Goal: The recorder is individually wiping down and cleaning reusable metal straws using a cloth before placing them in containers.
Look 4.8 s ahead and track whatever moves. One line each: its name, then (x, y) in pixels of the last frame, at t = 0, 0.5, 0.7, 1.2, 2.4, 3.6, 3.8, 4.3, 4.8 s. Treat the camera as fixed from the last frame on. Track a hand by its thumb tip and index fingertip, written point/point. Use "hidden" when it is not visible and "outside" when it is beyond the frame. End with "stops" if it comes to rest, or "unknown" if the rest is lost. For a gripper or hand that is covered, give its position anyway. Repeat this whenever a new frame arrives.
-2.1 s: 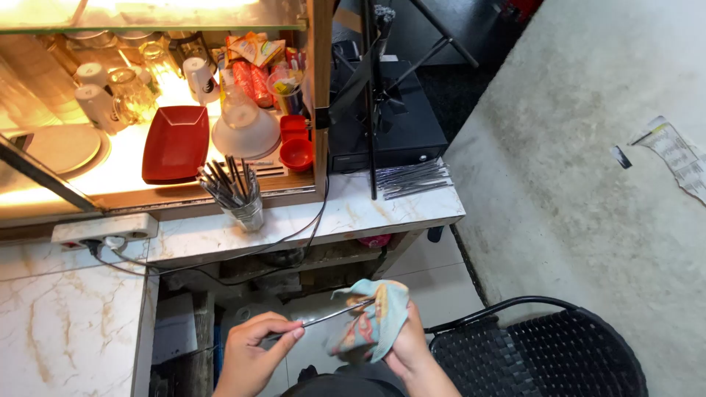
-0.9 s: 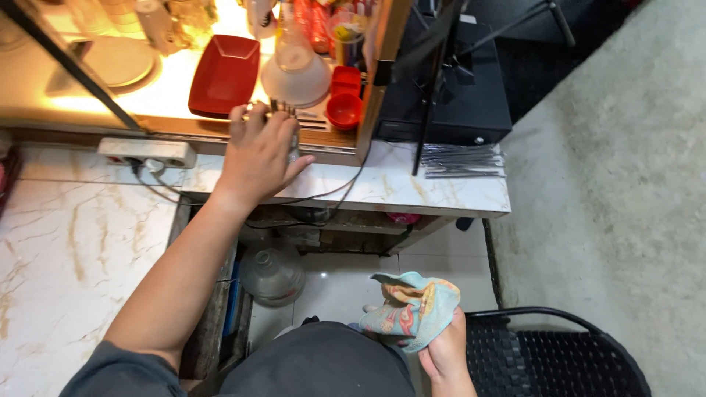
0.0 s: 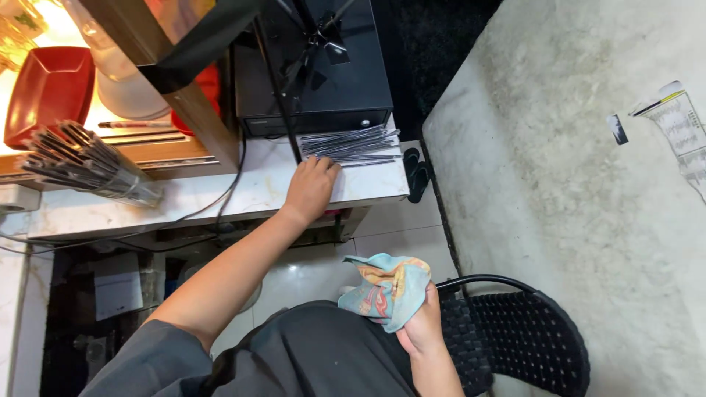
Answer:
light blue patterned cloth: (388, 290) (413, 271) (404, 255) (363, 256) (312, 269) (234, 341) (213, 349) (227, 343) (222, 326)
metal straw: (362, 163) (362, 180) (369, 238) (381, 226) (280, 269) (214, 326) (194, 336) (155, 318) (256, 307)
left hand: (331, 180)/(337, 168) (338, 192)/(336, 189) (353, 225)/(359, 224) (341, 266)/(346, 271) (241, 284)/(245, 290) (212, 343)/(227, 306) (203, 339)/(206, 335) (137, 311)/(150, 314) (217, 324)/(218, 318)
right hand: (396, 280)/(397, 265) (412, 261)/(407, 251) (402, 248)/(395, 246) (352, 251)/(350, 249) (319, 253)/(316, 242) (220, 349)/(221, 337) (203, 351)/(200, 336) (216, 347)/(216, 341) (210, 328)/(216, 319)

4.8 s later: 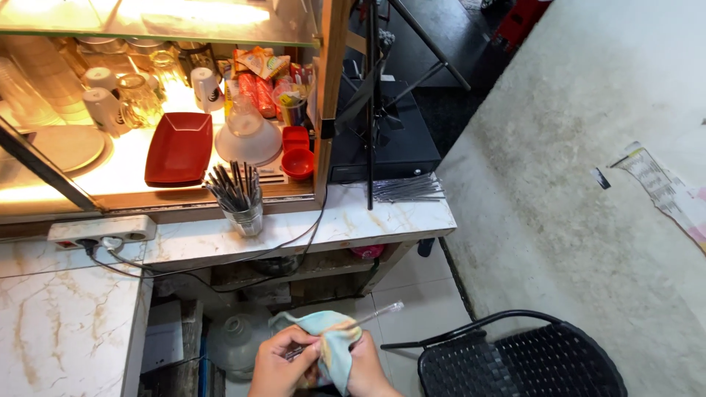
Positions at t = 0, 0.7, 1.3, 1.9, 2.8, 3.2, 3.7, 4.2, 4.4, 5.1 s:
light blue patterned cloth: (329, 343) (384, 329) (394, 328) (423, 318) (463, 290) (453, 283) (423, 290) (408, 281) (392, 279) (327, 335)
metal straw: (351, 328) (303, 316) (242, 201) hidden hidden hidden hidden hidden hidden hidden
metal straw: hidden hidden hidden hidden (416, 204) (417, 195) (442, 259) (388, 288) (371, 290) (324, 319)
left hand: (316, 346)/(315, 341) (284, 330)/(281, 331) (237, 208)/(231, 205) (370, 230)/(366, 224) (395, 214)/(393, 211) (402, 210)/(397, 206) (425, 285)/(428, 297) (376, 308)/(378, 315) (348, 325)/(352, 329) (319, 371)/(300, 377)
right hand: (320, 344)/(321, 338) (398, 311)/(393, 308) (406, 310)/(400, 304) (434, 302)/(424, 295) (464, 282)/(458, 276) (455, 275)/(449, 270) (418, 294)/(416, 291) (410, 255)/(404, 257) (398, 252)/(391, 253) (326, 336)/(322, 335)

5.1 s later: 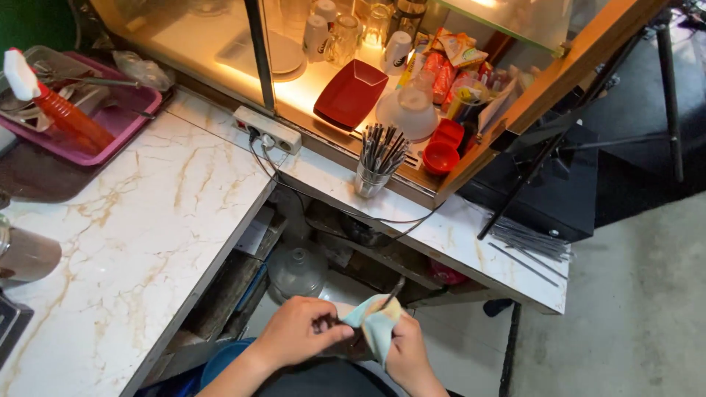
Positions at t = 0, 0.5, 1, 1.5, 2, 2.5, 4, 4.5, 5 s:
light blue patterned cloth: (375, 322) (324, 346) (353, 352) (350, 337) (370, 337) (423, 336) hidden hidden (474, 342)
metal straw: (381, 307) (310, 333) (289, 296) (376, 325) (346, 312) (335, 231) hidden hidden hidden
left hand: (351, 345)/(333, 336) (309, 332)/(307, 333) (251, 281)/(264, 284) (336, 325)/(339, 322) (326, 315)/(325, 315) (290, 233)/(296, 228) (486, 262)/(488, 259) stops
right hand: (373, 322)/(370, 318) (323, 352)/(320, 338) (353, 353)/(344, 339) (343, 329)/(339, 321) (392, 323)/(389, 314) (440, 327)/(440, 322) unknown

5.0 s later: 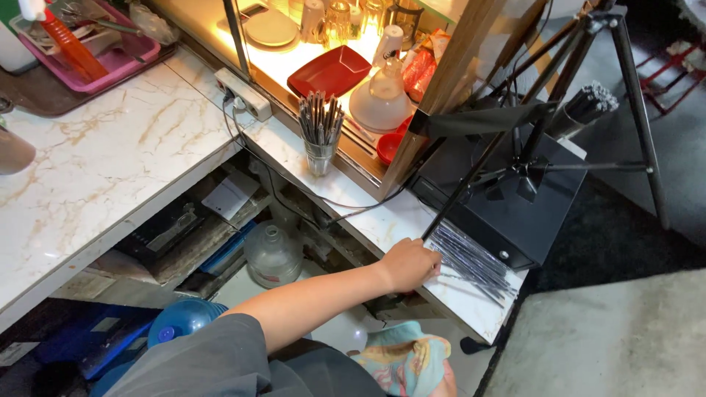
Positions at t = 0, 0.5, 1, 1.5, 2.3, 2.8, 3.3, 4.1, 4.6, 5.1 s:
light blue patterned cloth: (406, 360) (405, 347) (368, 337) (334, 322) (240, 332) (182, 336) (245, 333) (305, 314) (341, 325) (395, 369)
metal straw: (466, 281) (465, 271) (393, 317) (276, 312) (169, 300) (108, 292) (145, 250) (174, 268) (181, 106) (328, 131)
left hand: (432, 273)/(428, 272) (432, 275)/(428, 265) (358, 321)/(352, 330) (253, 307)/(253, 314) (191, 306)/(202, 291) (145, 269)/(157, 288) (151, 257)/(160, 254) (183, 277)/(190, 275) (208, 122)/(212, 113) (320, 147)/(329, 141)
right hand: (426, 373)/(420, 357) (427, 338)/(424, 324) (366, 325)/(362, 317) (374, 303)/(368, 292) (239, 325)/(238, 323) (171, 331)/(170, 326) (264, 320)/(262, 304) (345, 294)/(342, 287) (355, 315)/(351, 309) (427, 365)/(422, 354)

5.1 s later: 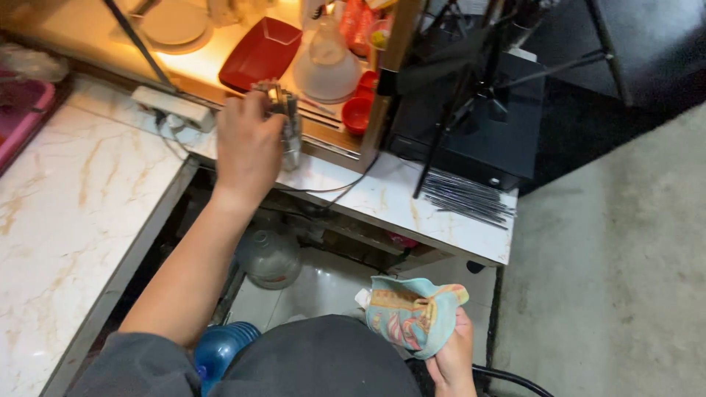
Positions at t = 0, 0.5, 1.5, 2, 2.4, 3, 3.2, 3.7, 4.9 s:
light blue patterned cloth: (413, 315) (452, 323) (448, 312) (380, 305) (344, 298) (320, 302) (312, 306) (234, 349) (275, 337)
metal straw: hidden (483, 220) (465, 281) (396, 275) (317, 296) (301, 289) (302, 282) (203, 335) (305, 310)
left hand: (272, 134)/(280, 125) (451, 218)/(458, 212) (434, 284)/(438, 287) (360, 305)/(361, 304) (292, 313)/(295, 312) (261, 312)/(266, 314) (262, 335)/(265, 330) (198, 335)/(206, 332) (259, 331)/(259, 332)
right hand: (439, 302)/(431, 294) (458, 310)/(453, 306) (449, 302)/(438, 291) (372, 297)/(367, 290) (362, 273)/(357, 266) (321, 287)/(315, 278) (310, 301)/(307, 298) (234, 348)/(229, 334) (269, 324)/(265, 312)

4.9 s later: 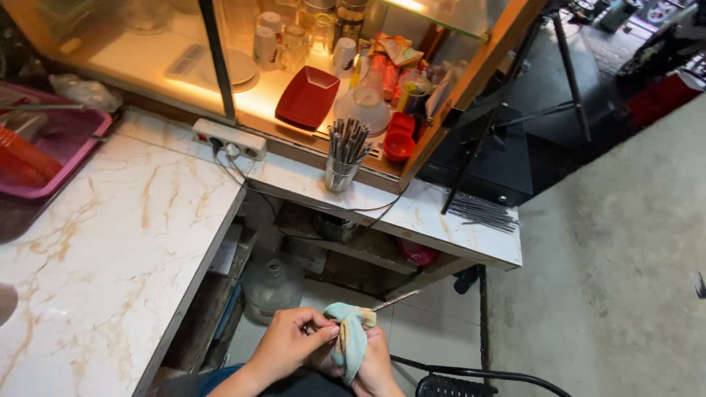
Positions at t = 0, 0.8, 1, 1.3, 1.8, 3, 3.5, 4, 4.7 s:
light blue patterned cloth: (349, 336) (423, 305) (415, 305) (421, 315) (466, 315) (484, 319) (468, 313) (397, 310) (405, 310)
metal straw: (373, 309) (295, 215) (326, 158) (350, 140) hidden hidden hidden hidden hidden
metal straw: hidden hidden hidden hidden hidden (459, 232) (449, 258) (424, 293) (325, 295)
left hand: (334, 332)/(330, 335) (252, 229)/(256, 219) (291, 161)/(299, 152) (333, 144)/(341, 138) (439, 224)/(443, 212) (438, 235)/(442, 238) (440, 243)/(438, 247) (385, 310)/(379, 314) (285, 311)/(284, 312)
right hand: (342, 325)/(335, 316) (431, 291)/(425, 290) (418, 295)/(414, 290) (443, 303)/(440, 301) (469, 307)/(465, 298) (494, 310)/(486, 305) (482, 299)/(473, 294) (392, 308)/(388, 306) (424, 293)/(418, 284)

